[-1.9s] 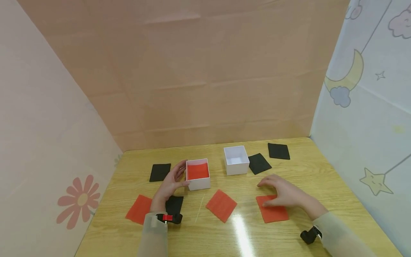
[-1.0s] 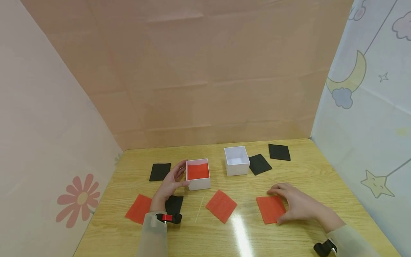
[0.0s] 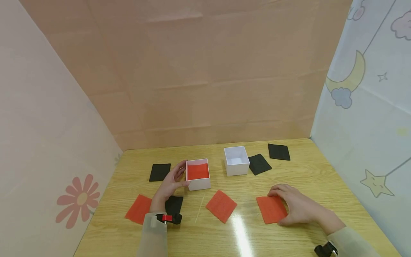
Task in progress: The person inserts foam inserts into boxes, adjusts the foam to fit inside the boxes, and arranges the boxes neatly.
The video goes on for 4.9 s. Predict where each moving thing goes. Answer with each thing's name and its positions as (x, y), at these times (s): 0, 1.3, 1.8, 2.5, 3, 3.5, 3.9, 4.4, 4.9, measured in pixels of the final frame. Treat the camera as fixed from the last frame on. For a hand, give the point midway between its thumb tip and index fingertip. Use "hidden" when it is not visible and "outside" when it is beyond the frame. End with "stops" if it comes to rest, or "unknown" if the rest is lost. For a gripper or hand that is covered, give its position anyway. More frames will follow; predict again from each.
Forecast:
red foam square: (272, 209) (264, 196) (248, 189) (225, 182) (213, 176) (207, 172) (200, 170) (197, 169) (197, 169)
right hand: (277, 212) (268, 198) (251, 191) (229, 184) (216, 178) (210, 174) (203, 172) (201, 170) (199, 170)

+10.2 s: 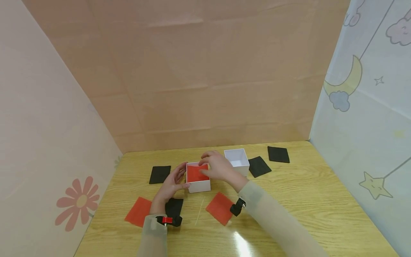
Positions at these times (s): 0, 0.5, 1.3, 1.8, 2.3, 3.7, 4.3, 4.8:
red foam square: (221, 208) (221, 208) (221, 208) (219, 208) (221, 205) (222, 202) (223, 196) (223, 194)
right hand: (202, 171) (208, 173) (222, 195) (223, 205) (225, 207) (226, 205) (228, 199) (227, 197)

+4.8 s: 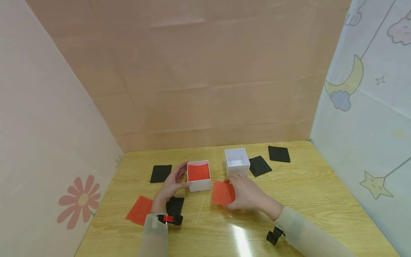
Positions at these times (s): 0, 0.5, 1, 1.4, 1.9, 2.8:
red foam square: (223, 193) (221, 186) (213, 177) (208, 174) (204, 171) (198, 170)
right hand: (228, 196) (225, 189) (218, 180) (212, 178) (208, 173) (200, 172)

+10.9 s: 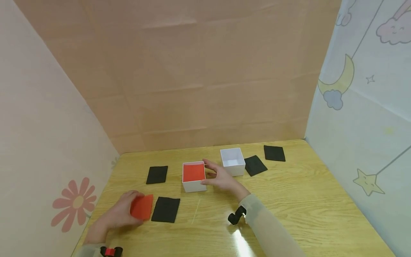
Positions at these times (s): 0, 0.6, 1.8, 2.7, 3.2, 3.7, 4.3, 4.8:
red foam square: (142, 207) (149, 193) (190, 170) (194, 171) stops
left hand: (145, 212) (154, 195) (195, 173) (200, 173) (195, 169) (194, 174) (201, 171) (205, 172)

